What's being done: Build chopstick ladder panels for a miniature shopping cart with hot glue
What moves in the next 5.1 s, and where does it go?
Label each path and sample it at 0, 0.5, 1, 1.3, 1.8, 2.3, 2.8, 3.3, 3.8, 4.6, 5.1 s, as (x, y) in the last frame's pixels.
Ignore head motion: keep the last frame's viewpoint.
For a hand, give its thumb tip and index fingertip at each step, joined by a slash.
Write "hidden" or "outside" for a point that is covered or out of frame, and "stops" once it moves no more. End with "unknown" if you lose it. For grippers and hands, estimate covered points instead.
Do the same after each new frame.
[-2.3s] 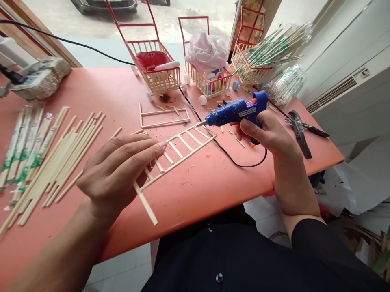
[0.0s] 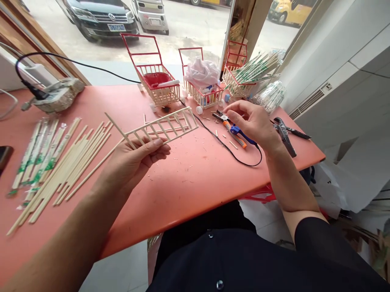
chopstick ladder panel with rungs: (161, 130) (168, 134) (170, 138) (169, 139) (170, 138) (168, 138) (179, 153) (185, 158) (188, 156) (190, 158) (186, 162)
left hand: (169, 140)/(163, 141) (174, 145)/(168, 147) (175, 146)/(170, 147) (175, 147)/(170, 148) (177, 147)/(171, 148) (175, 146)/(171, 151) (163, 153)/(174, 149) (166, 158)/(182, 150) (171, 156)/(191, 144) (172, 161)/(185, 147) (186, 142)/(183, 143)
right hand: (223, 111)/(224, 116) (189, 132)/(201, 131) (187, 137)/(205, 135) (187, 137)/(202, 136) (187, 137)/(201, 138) (189, 135)/(200, 136) (198, 115)/(208, 134) (192, 133)/(208, 145) (194, 139)/(207, 142) (198, 140)/(202, 143) (195, 144)/(202, 146)

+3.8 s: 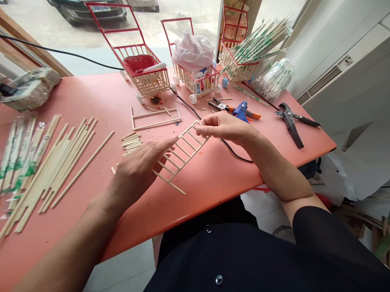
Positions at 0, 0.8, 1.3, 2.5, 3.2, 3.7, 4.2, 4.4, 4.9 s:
left hand: (162, 154)/(182, 140) (165, 158)/(179, 142) (178, 137)/(175, 138) (187, 137)/(181, 136) (188, 136)/(186, 136) (188, 136)/(186, 133) (187, 134)/(182, 135) (186, 134)/(184, 136) (183, 128)/(173, 124)
right hand: (185, 134)/(202, 137) (192, 135)/(197, 138) (189, 139)/(197, 141) (184, 139)/(194, 142) (181, 138)/(193, 142) (181, 138)/(192, 142) (180, 139)/(196, 141) (180, 138)/(195, 141) (184, 106)/(191, 130)

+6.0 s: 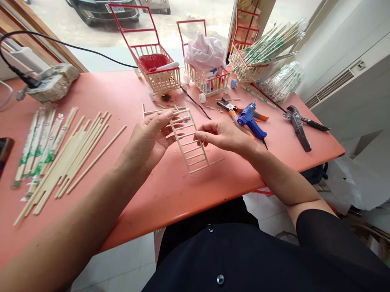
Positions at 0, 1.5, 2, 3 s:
chopstick ladder panel with rungs: (189, 141) (192, 145) (195, 145) (195, 130)
left hand: (180, 111)/(176, 114) (179, 119)/(178, 127) (191, 127)/(189, 136) (113, 71)/(112, 103)
right hand: (193, 137)/(198, 145) (193, 139)/(200, 147) (192, 136)/(201, 144) (200, 124)/(204, 133)

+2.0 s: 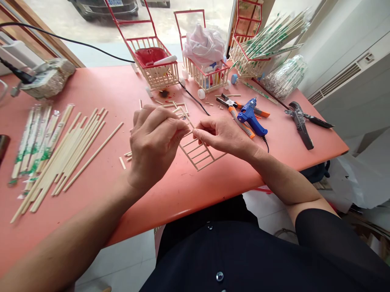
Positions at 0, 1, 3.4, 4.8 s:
chopstick ladder panel with rungs: (193, 143) (194, 126) (191, 144) (191, 129)
left hand: (188, 124)/(187, 133) (105, 64)/(105, 98) unknown
right hand: (191, 133)/(200, 141) (198, 120)/(202, 129) (190, 137)/(195, 144) (187, 118)/(198, 131)

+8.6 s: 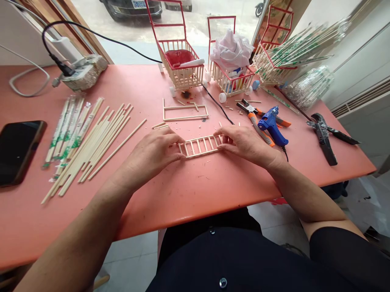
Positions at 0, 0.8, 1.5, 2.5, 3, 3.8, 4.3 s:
open rectangular chopstick frame: (185, 113) (185, 113) (185, 113) (185, 113) (187, 113) (162, 109) (101, 87)
left hand: (184, 153)/(185, 147) (164, 126)/(166, 129) (186, 108)/(192, 107) (170, 87)/(174, 88) (165, 114)/(159, 113) (137, 99)/(135, 98) (87, 78)/(69, 83)
right hand: (219, 146)/(214, 138) (225, 126)/(231, 136) (223, 132)/(225, 135) (224, 132)/(226, 135) (226, 131)/(223, 132) (219, 132)/(216, 133) (211, 133)/(209, 134)

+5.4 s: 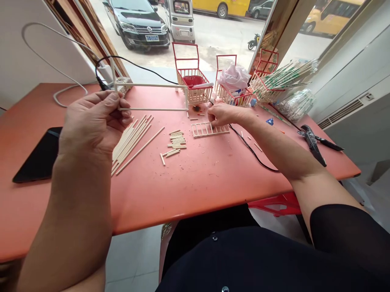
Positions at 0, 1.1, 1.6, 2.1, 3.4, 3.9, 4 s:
open rectangular chopstick frame: (152, 97) (48, 41) hidden hidden (206, 134) (204, 123) (196, 108)
left hand: (122, 99)/(119, 97) (57, 92)/(44, 79) unknown
right hand: (215, 123)/(213, 126) (214, 70)/(221, 83) (196, 105)/(197, 109) (219, 113)/(219, 105) (222, 126)/(226, 134) (232, 116)/(227, 129) (223, 124)/(220, 131)

